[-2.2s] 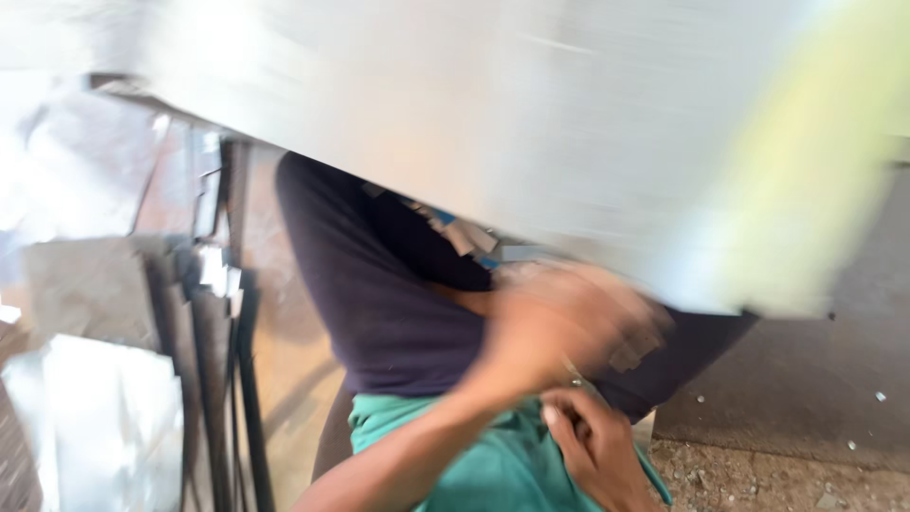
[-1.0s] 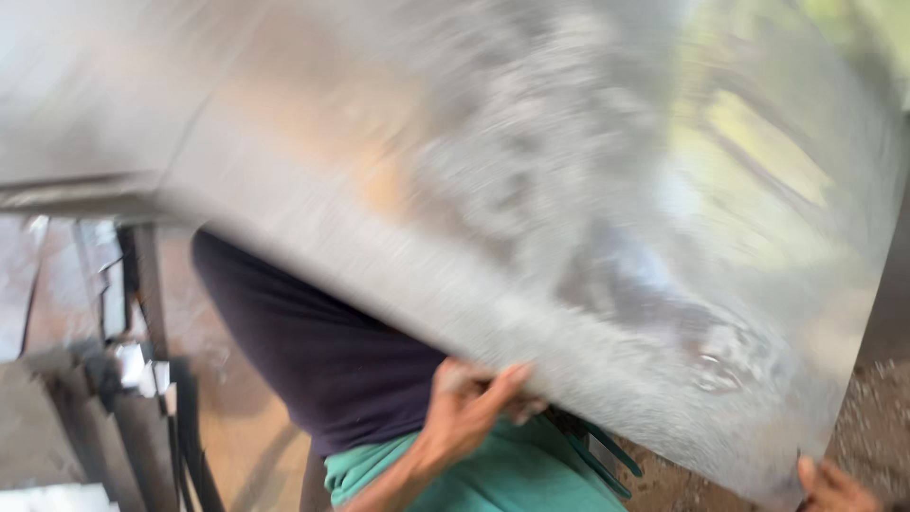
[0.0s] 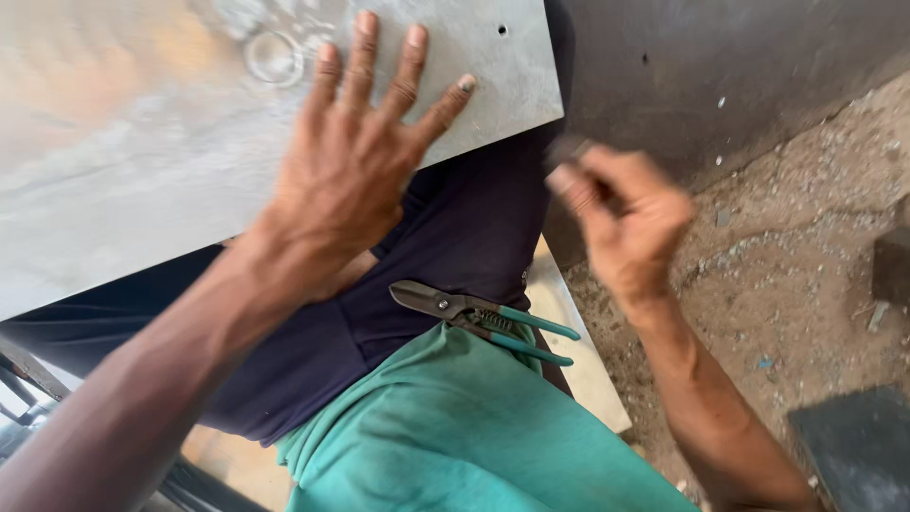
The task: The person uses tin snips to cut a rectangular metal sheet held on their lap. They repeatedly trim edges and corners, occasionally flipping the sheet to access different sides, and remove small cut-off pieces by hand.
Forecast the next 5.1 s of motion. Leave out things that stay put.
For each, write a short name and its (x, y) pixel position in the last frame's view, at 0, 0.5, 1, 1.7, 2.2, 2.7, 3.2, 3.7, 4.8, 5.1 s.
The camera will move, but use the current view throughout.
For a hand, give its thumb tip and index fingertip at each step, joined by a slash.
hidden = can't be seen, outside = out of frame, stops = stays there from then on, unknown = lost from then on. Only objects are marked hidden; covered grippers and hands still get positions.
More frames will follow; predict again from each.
large galvanized metal sheet: (227, 114) (260, 118) (267, 116) (256, 173) (205, 325) (160, 330) (166, 328) (211, 213) (217, 193) (226, 181)
tin snips with teal handles: (472, 313) (472, 313) (472, 313) (511, 296) (613, 285) (458, 242) (459, 231) (485, 262) (506, 239) (515, 215)
small dark notched metal gauge: (569, 149) (480, 146) (562, 125) (523, 203) stops
left hand: (377, 162)/(458, 84) (407, 153)/(477, 82) (394, 155)/(464, 90) (467, 239)/(455, 206) (189, 384)/(179, 373) (254, 402)/(255, 367) (197, 407)/(200, 378) (338, 216)/(351, 208) (354, 219)/(362, 224) (374, 220)/(379, 224)
right hand: (550, 183)/(555, 171) (480, 142)/(486, 122) (571, 146)/(577, 130) (527, 278)/(526, 235) (562, 341)/(555, 339) (431, 366)/(399, 341) (432, 326)/(431, 317) (463, 351)/(429, 313) (414, 295)/(413, 285) (420, 280)/(422, 275)

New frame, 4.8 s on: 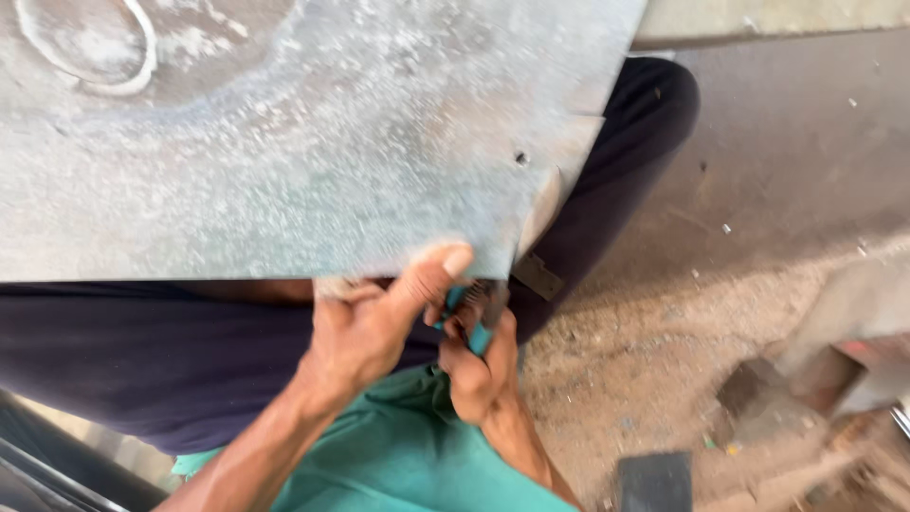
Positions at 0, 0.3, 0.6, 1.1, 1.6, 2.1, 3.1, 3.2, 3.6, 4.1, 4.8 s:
large galvanized metal sheet: (299, 128) (307, 112) (316, 87) (297, 61) (250, 49) (280, 26) (489, 47) (484, 56) (240, 161) (184, 170) (123, 174)
tin snips with teal handles: (498, 277) (518, 260) (596, 231) (568, 273) (577, 271) (598, 283) (575, 219) (570, 215) (522, 349) (418, 290) (377, 255)
left hand: (447, 242)/(444, 246) (459, 246)/(449, 247) (472, 247)/(474, 224) (623, 136)/(606, 110) (575, 122)/(570, 96) (475, 179)/(473, 148) (645, 159)/(632, 137) (660, 153)/(648, 133) (270, 260)/(254, 227) (227, 319)/(142, 228) (208, 328)/(178, 273)
right hand: (442, 337)/(442, 322) (450, 319)/(451, 312) (571, 290)/(572, 274) (544, 344)/(535, 335) (542, 344)/(530, 333) (564, 341)/(551, 326) (527, 303)/(520, 287) (521, 302)/(512, 289) (549, 399)/(530, 378) (477, 367)/(432, 309) (439, 326)/(436, 311)

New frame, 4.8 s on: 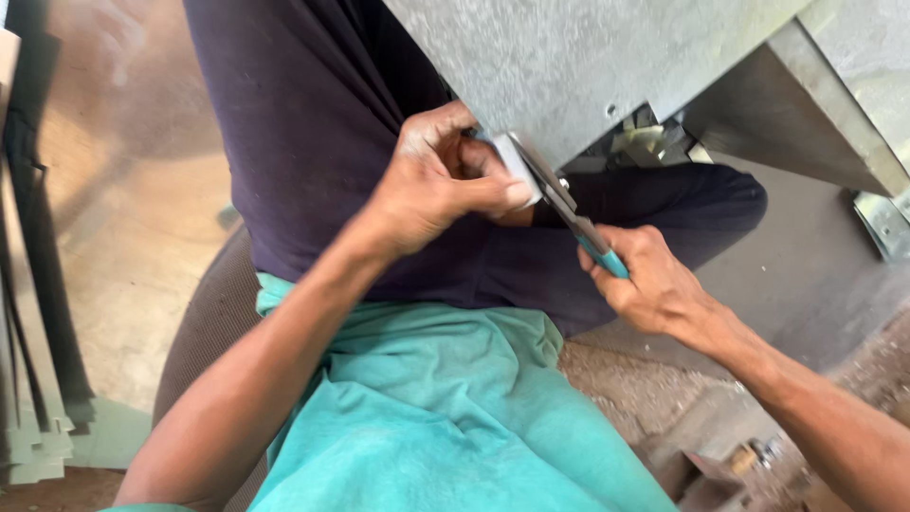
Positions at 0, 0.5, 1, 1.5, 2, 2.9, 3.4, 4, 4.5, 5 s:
large galvanized metal sheet: (569, 60) (555, 43) (640, 11) (620, 23) outside (612, 46) outside (657, 1) (601, 1) outside
tin snips with teal handles: (566, 210) (638, 280) (621, 232) (608, 233) (599, 242) (631, 219) (628, 207) (692, 221) (644, 216) (611, 276)
left hand: (518, 188)/(517, 141) (526, 130)/(523, 116) (693, 136)/(688, 126) (690, 150)/(681, 137) outside (607, 85)/(603, 103) (683, 116)/(674, 105) (785, 102)/(742, 116) (522, 94)/(521, 31) outside
right hand: (600, 279)/(591, 270) (620, 344)/(602, 340) (574, 304)/(560, 273) (573, 298)/(562, 283) (570, 318)/(559, 305) (643, 290)/(627, 276) (579, 275)/(569, 233) (686, 293)/(692, 292) (603, 282)/(596, 273) (558, 311)/(550, 296)

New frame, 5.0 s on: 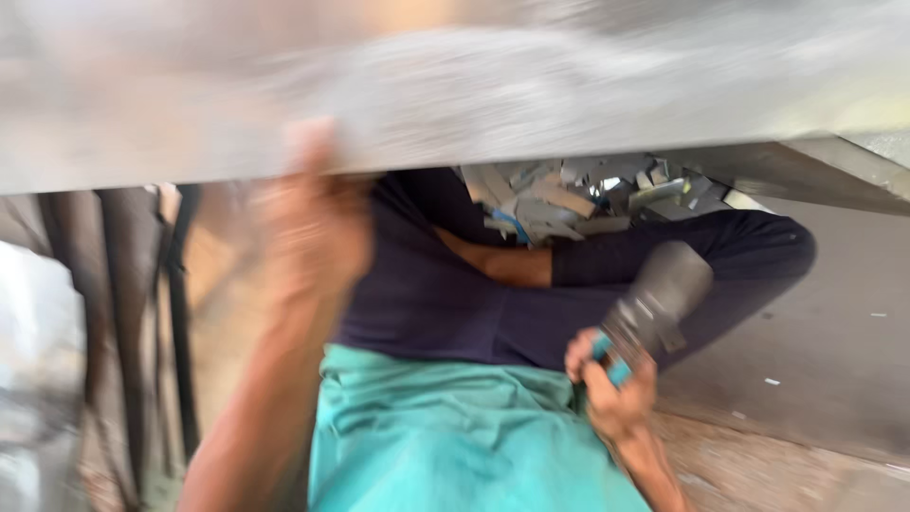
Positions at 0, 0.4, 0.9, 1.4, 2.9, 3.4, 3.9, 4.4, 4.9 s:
large galvanized metal sheet: (427, 78) (418, 112) (412, 130) (381, 104) (376, 86) (336, 140) (471, 83) (465, 105) (459, 110)
tin snips with teal handles: (637, 320) (551, 251) (568, 215) (546, 226) (576, 352) stops
small dark notched metal gauge: (659, 314) (659, 314) (659, 314) (659, 314) (659, 314) (659, 314) (646, 282) (661, 157) (667, 160)
left hand: (314, 140)/(314, 125) (443, 157)/(447, 144) (452, 171)/(473, 169) (499, 148)/(507, 143) (236, 130)/(221, 123) (132, 300)/(149, 287) (524, 202)/(525, 219) (549, 197)/(553, 219) (561, 200)/(552, 235)
right hand: (591, 356)/(581, 342) (593, 327)/(556, 282) (622, 284)/(597, 260) (524, 303)/(507, 268) (613, 134)/(592, 145) (465, 231)/(475, 274) (656, 290)/(672, 279) (689, 178)/(693, 169) (716, 204)/(701, 191)

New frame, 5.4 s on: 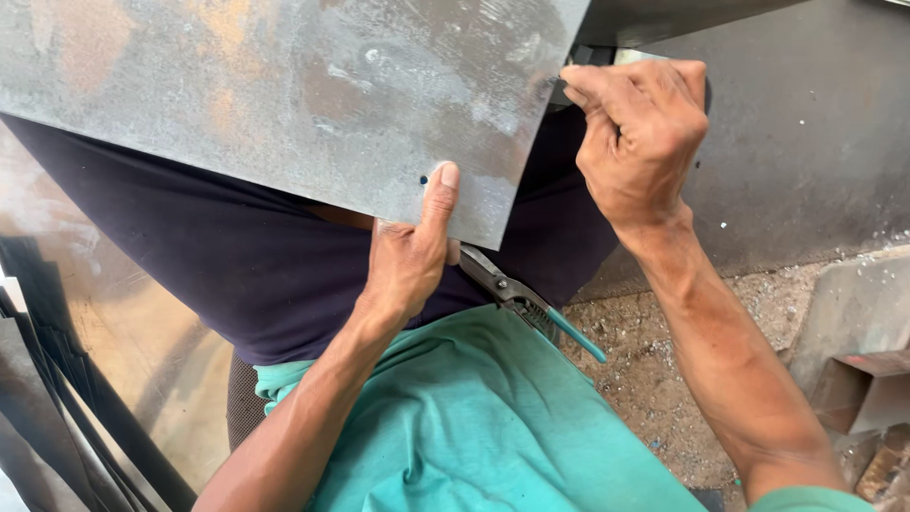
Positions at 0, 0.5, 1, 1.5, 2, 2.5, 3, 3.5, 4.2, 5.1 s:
large galvanized metal sheet: (299, 97) (328, 103) (467, 30) (508, 23) (470, 50) (310, 6) (253, 1) outside outside outside
tin snips with teal handles: (520, 299) (520, 299) (639, 296) (620, 186) (591, 243) (457, 230) (359, 188) (341, 173) (306, 148) (415, 180)
small dark notched metal gauge: (559, 78) (562, 212) stops
long metal offcut strip: hidden hidden hidden hidden hidden hidden hidden (236, 147) (169, 160) hidden
left hand: (446, 172)/(458, 200) (400, 169)/(398, 175) (607, 108)/(595, 111) (624, 95)/(619, 102) (625, 104)/(624, 107) (210, 149)/(202, 129) (231, 171)/(241, 168) (247, 175)/(253, 179) (197, 177)/(196, 173) (221, 112)/(238, 167)
right hand: (577, 113)/(575, 104) (560, 313)/(565, 265) (614, 319)/(604, 311) (610, 267)/(583, 240) (570, 304)/(564, 296) (507, 289)/(479, 262) (432, 251)/(397, 225) (399, 230)/(398, 227) (386, 193)/(383, 188) (470, 221)/(455, 222)

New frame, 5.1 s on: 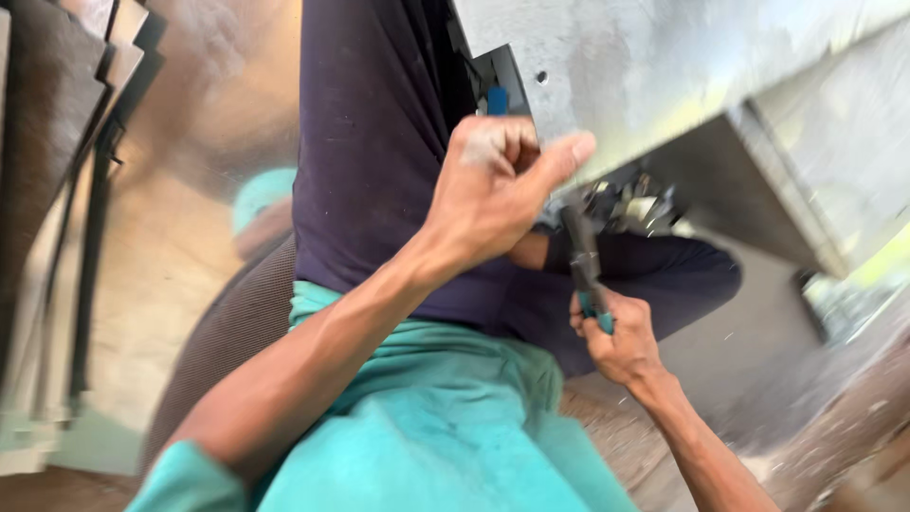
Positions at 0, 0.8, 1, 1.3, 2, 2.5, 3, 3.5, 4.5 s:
large galvanized metal sheet: (654, 64) (527, 57) (540, 63) (604, 49) (761, 120) (727, 110) (628, 107) (638, 117) outside
tin snips with teal handles: (586, 267) (517, 199) (525, 188) (633, 265) (698, 274) (700, 266) (630, 263) (608, 250) (661, 413)
left hand: (564, 145)/(518, 182) (380, 146)/(389, 124) (370, 82)/(369, 109) (549, 130)/(546, 133) (752, 210)/(742, 211) (728, 215)/(717, 216) (601, 184)/(589, 190) (594, 170)/(587, 162) outside
right hand: (595, 324)/(580, 316) (564, 259)/(547, 242) (576, 247)/(570, 236) (631, 335)/(593, 313) (642, 325)/(642, 276) (640, 304)/(626, 294) (626, 315)/(620, 311) (613, 308)/(601, 298) (718, 301)/(704, 293)

